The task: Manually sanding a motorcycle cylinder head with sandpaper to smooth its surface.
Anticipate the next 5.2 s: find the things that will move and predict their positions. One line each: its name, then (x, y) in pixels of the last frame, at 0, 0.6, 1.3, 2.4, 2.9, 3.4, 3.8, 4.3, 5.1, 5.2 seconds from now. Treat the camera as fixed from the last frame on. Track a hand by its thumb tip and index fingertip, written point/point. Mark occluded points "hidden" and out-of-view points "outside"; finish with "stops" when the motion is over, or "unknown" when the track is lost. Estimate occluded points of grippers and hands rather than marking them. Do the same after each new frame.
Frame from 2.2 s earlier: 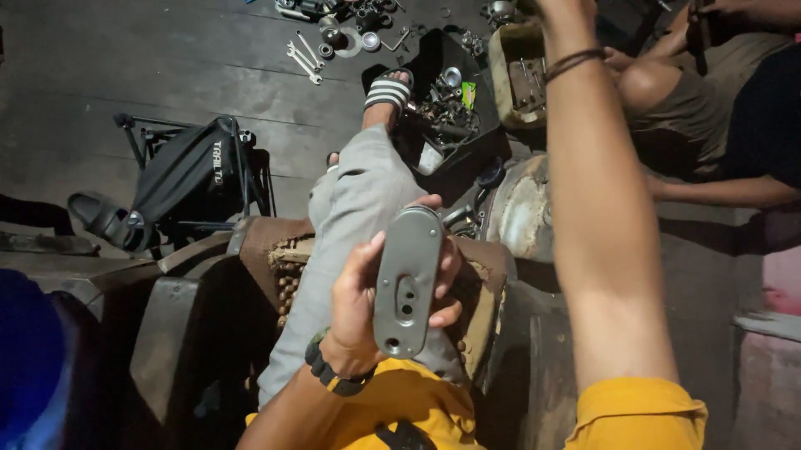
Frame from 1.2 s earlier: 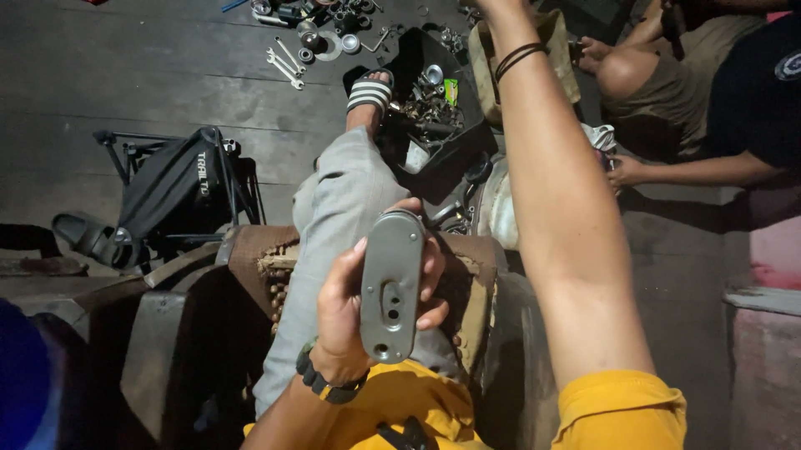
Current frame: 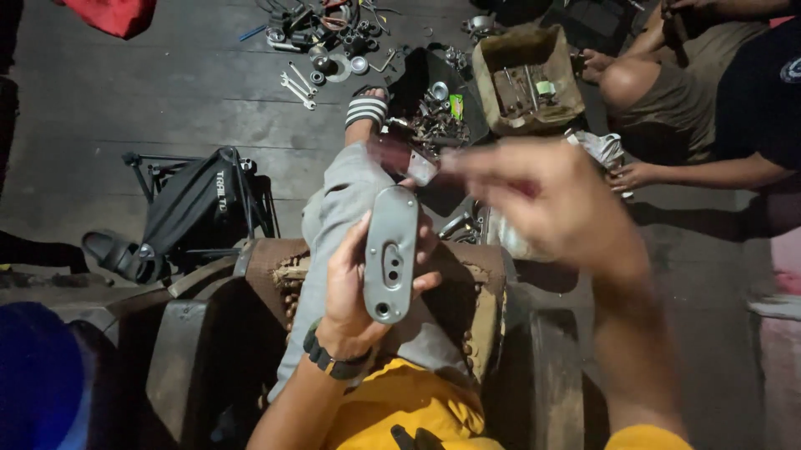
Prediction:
grey oval metal engine part: (392, 254) (442, 271) (452, 276) (452, 280) (457, 286) (459, 297) (455, 293) (446, 292) (454, 302) (452, 299)
red toothbrush: (438, 165) (508, 229) (515, 270) (493, 298) (494, 311) (493, 326) (511, 295) (491, 296) (474, 343) (493, 307)
left hand: (368, 217)/(410, 194) (428, 223)/(468, 202) (441, 227)/(480, 204) (440, 230)/(484, 209) (447, 236)/(491, 216) (450, 246)/(492, 225) (446, 247)/(488, 223) (438, 243)/(480, 221) (448, 260)/(488, 235) (445, 249)/(487, 229)
right hand: (474, 194)/(448, 164) (558, 274)/(528, 230) (582, 323)/(531, 271) (567, 344)/(503, 300) (571, 358)/(509, 312) (561, 366)/(511, 331) (568, 345)/(535, 299) (536, 341)/(511, 308) (540, 371)/(490, 340) (540, 341)/(512, 310)

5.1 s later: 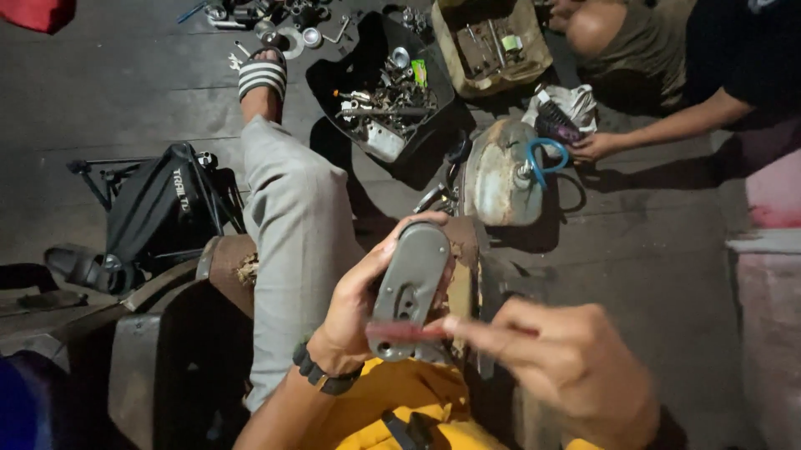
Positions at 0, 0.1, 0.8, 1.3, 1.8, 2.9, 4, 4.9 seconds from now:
grey oval metal engine part: (409, 290) (407, 287) (404, 286) (397, 288) (399, 288) (395, 291) (383, 281) (385, 288)
red toothbrush: (433, 331) (451, 291) (452, 282) (431, 306) (437, 302) (423, 335) (444, 271) (413, 332)
left hand: (395, 248)/(441, 212) (393, 235)/(441, 207) (387, 236)/(434, 208) (380, 239)/(430, 208) (385, 239)/(432, 209) (378, 250)/(428, 211) (363, 237)/(411, 199) (365, 244)/(415, 206)
right hand: (503, 353)/(447, 328) (503, 320)/(469, 294) (504, 313)/(468, 282) (487, 327)/(449, 301) (491, 321)/(452, 304) (489, 355)/(435, 335) (507, 319)/(461, 268) (490, 360)/(427, 329)

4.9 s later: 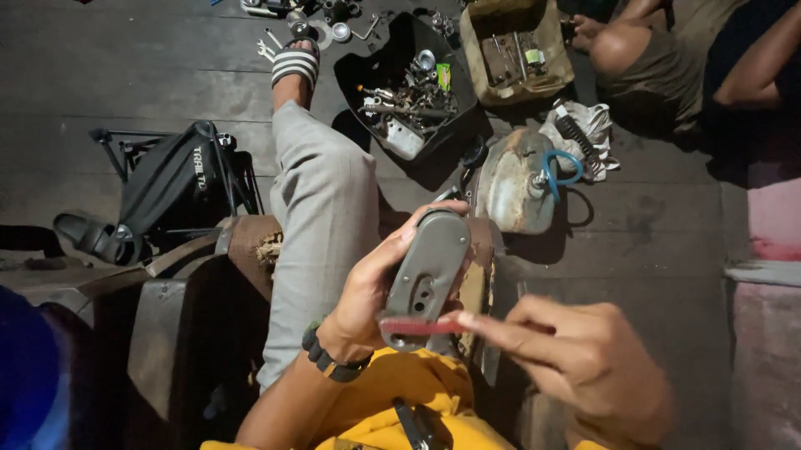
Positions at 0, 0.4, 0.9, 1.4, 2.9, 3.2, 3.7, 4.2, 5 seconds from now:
grey oval metal engine part: (425, 280) (426, 279) (432, 282) (435, 283) (441, 290) (443, 292) (436, 289) (397, 263) (402, 271)
red toothbrush: (448, 326) (482, 276) (488, 284) (480, 301) (455, 343) (472, 337) (461, 315) (449, 290) (510, 106)
left hand: (413, 235)/(460, 204) (416, 232)/(460, 204) (420, 238)/(467, 205) (424, 238)/(471, 209) (430, 249)/(476, 219) (434, 253)/(483, 220) (426, 240)/(476, 206) (382, 212)/(431, 182) (387, 220)/(437, 188)
right hand: (522, 361)/(465, 324) (541, 341)/(504, 278) (546, 332)/(506, 286) (535, 341)/(495, 301) (528, 370)/(469, 336) (556, 371)/(491, 335) outside (512, 317)/(461, 283) (533, 146)/(522, 98)

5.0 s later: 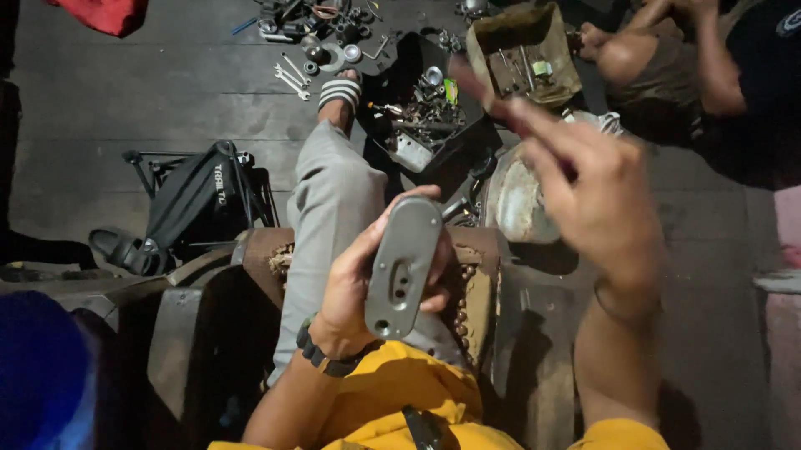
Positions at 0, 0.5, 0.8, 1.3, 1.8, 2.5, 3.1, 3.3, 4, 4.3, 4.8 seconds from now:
grey oval metal engine part: (403, 266) (398, 254) (398, 261) (414, 272) (459, 286) (388, 254) (352, 235) stops
red toothbrush: (503, 110) (443, 232) (422, 294) (439, 311) (479, 333) (410, 278) (400, 218) (380, 250) (386, 238) (383, 232) (381, 274)
left hand: (388, 218)/(436, 188) (380, 209)/(422, 177) (386, 214)/(432, 188) (405, 225)/(451, 201) (455, 241)/(501, 217) (373, 203)/(422, 174) (330, 184)/(382, 153) (325, 183)/(380, 153) (329, 178)/(381, 149) (329, 178)/(379, 149) (330, 188)/(382, 156)
right hand: (527, 147)/(514, 102) (487, 265)/(453, 237) (489, 324)/(432, 287) (502, 341)/(454, 305) (534, 368)/(495, 333) (470, 302)/(425, 275) (471, 262)/(413, 214) (460, 264)/(395, 244) (457, 267)/(392, 227) (455, 272)/(390, 221) (460, 302)/(381, 263)

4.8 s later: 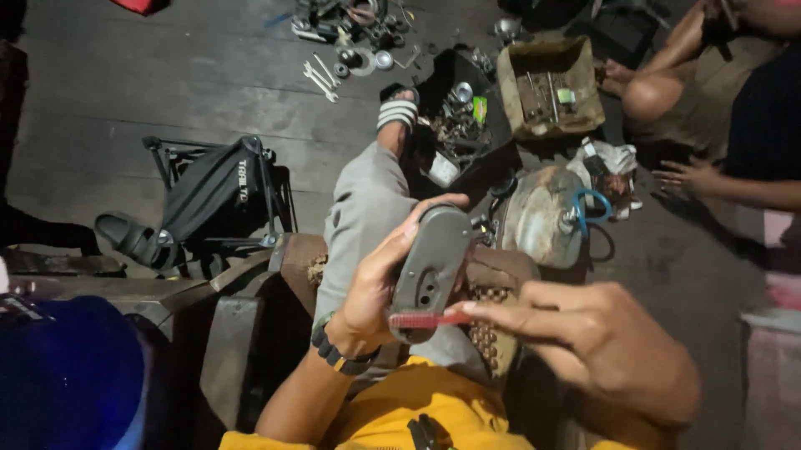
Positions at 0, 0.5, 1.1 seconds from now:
right hand: (537, 353)/(463, 311) (532, 338)/(476, 300) (537, 333)/(471, 295)

